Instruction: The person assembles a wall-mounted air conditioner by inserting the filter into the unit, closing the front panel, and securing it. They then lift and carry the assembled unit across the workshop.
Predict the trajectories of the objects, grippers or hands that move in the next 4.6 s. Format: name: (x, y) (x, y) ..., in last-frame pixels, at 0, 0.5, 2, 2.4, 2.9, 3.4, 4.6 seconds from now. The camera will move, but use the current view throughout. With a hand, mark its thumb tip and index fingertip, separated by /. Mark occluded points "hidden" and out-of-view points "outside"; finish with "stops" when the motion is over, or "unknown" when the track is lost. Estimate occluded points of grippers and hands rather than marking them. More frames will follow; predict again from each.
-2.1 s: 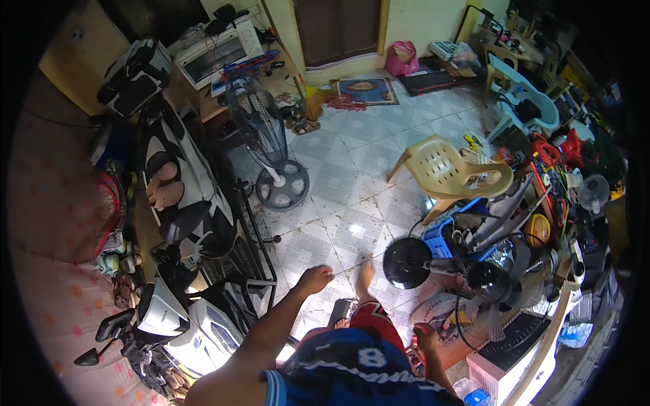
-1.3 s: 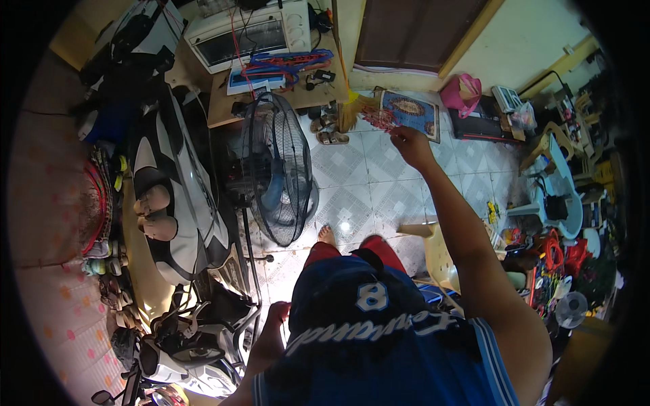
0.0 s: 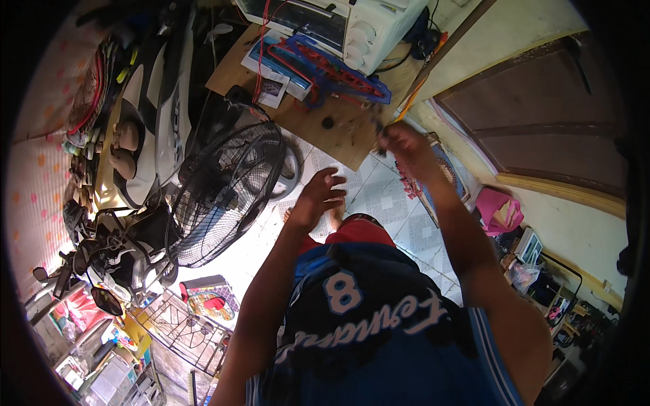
small circuit board module with wires: (384, 140) (313, 218) (305, 220) (293, 220) (279, 230) (320, 197) (485, 294)
left hand: (323, 179)/(336, 175) (302, 204)/(311, 202) (296, 218)/(296, 211) (285, 218)/(288, 210) (276, 227)/(280, 222) (307, 200)/(308, 193) (485, 285)/(486, 286)
right hand: (381, 145)/(382, 140) (357, 145)/(363, 145) (365, 153)/(363, 152) (361, 148)/(362, 149) (390, 135)/(390, 136) (412, 103)/(410, 105) (486, 293)/(484, 292)

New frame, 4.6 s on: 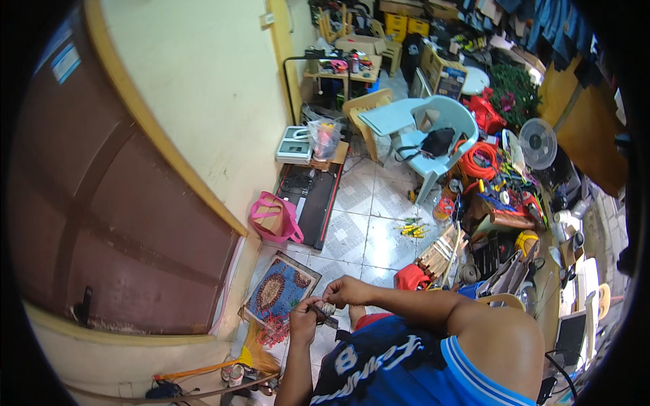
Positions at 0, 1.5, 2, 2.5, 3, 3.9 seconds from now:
small circuit board module with wires: (324, 314) (352, 152) (368, 124) (408, 136) (416, 176) (394, 334)
left hand: (320, 303)/(320, 299) (354, 144)/(355, 146) (372, 118)/(372, 122) (418, 134)/(416, 136) (426, 184)/(425, 185) (394, 344)/(392, 342)
right hand: (327, 301)/(326, 303) (362, 143)/(363, 145) (395, 137)/(393, 141) (419, 136)/(416, 137) (429, 187)/(428, 188) (363, 341)/(362, 341)

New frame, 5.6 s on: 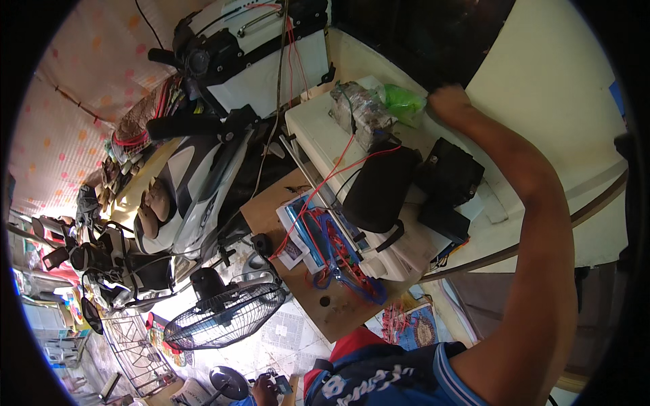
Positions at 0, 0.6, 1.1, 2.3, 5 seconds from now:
small circuit board module with wires: (280, 385) (285, 390) (273, 374) (315, 392) (78, 361)
left hand: (269, 382)/(269, 379) (269, 386)/(274, 383) (247, 380)/(253, 372) (309, 399)/(312, 396) unknown
right hand: (437, 104)/(439, 106) (443, 102)/(443, 99) (495, 161)/(480, 140) (342, 322)/(343, 317) (73, 360)/(76, 362)

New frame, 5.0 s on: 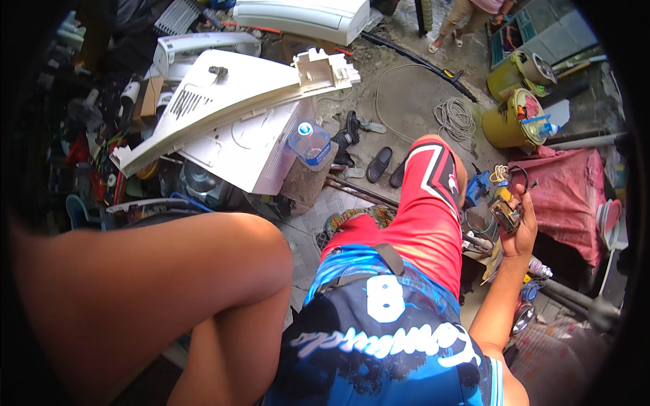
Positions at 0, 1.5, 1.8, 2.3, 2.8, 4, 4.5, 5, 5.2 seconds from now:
small circuit board module with wires: (506, 210) (262, 56) (252, 61) (248, 75) (258, 78) (420, 64) (428, 55) (422, 38) (414, 38)
small gray motor with wire lead: (217, 72) (217, 72) (217, 72) (217, 72) (217, 72) (217, 72) (209, 84) (209, 50) (205, 88)
right hand: (526, 195)/(516, 186) (235, 54)/(238, 64) (229, 62)/(233, 70) (228, 75)/(234, 82) (235, 75)/(241, 82) (415, 54)/(415, 56) (421, 51)/(423, 52) (416, 33)/(414, 34) (409, 33)/(407, 35)

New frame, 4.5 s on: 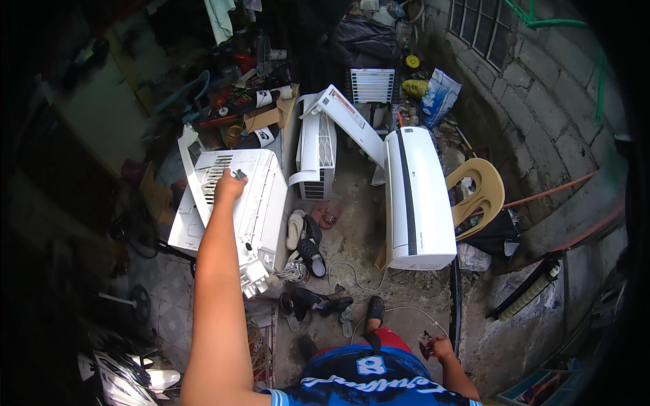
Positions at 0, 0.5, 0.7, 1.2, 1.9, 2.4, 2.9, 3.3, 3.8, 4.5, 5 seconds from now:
small circuit board module with wires: (428, 348) (453, 331) (451, 323) (449, 319) (444, 333) (440, 343) (443, 333) (445, 325) (414, 249) (418, 281) (408, 273)
small gray motor with wire lead: (240, 176) (232, 164) (158, 197) (158, 230) (197, 232) (195, 233) (194, 233) hidden hidden hidden hidden
left hand: (244, 180)/(228, 170) (231, 175)/(222, 164) (167, 204)/(154, 198) (165, 238)/(154, 229) (193, 232)/(184, 222) (299, 144)/(298, 91) (394, 241)/(391, 229) (351, 286)/(345, 279) (394, 237)/(395, 239) (398, 140)/(391, 138) (408, 140)/(400, 135)
right hand: (429, 339)/(428, 341) (456, 322)/(455, 320) (452, 315)/(450, 314) (450, 309)/(449, 309) (446, 339)/(446, 340) (442, 333)/(441, 335) (428, 370)/(425, 371) (441, 320)/(440, 322) (427, 238)/(422, 240) (430, 276)/(426, 277) (419, 269)/(418, 275)

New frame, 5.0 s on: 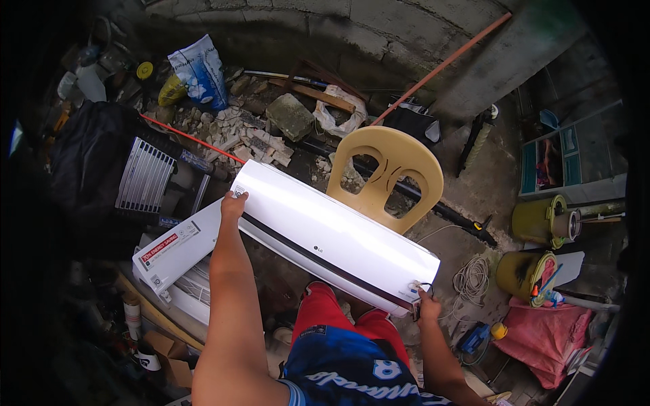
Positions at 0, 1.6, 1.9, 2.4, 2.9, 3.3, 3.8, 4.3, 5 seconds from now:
small circuit board module with wires: (417, 304) (437, 291) (445, 290) (411, 298) (411, 282) (404, 278) (404, 282) stops
white air conditioner front panel: (337, 230) (344, 218) (355, 214) (349, 220) stops
left hand: (247, 193)/(231, 193) (240, 161)/(228, 160) (245, 143)/(240, 145) (259, 190)/(260, 194) (375, 279)/(376, 268) (403, 271)/(402, 265) (397, 276)/(397, 272) (402, 275)/(407, 268) (405, 284)/(410, 276)
right hand: (419, 291)/(423, 294) (442, 275)/(439, 278) (456, 270)/(450, 274) (422, 307)/(423, 301) (412, 287)/(419, 279) (404, 289)/(406, 284) (402, 293)/(409, 287) (409, 292)/(411, 286) (403, 289)/(413, 284)

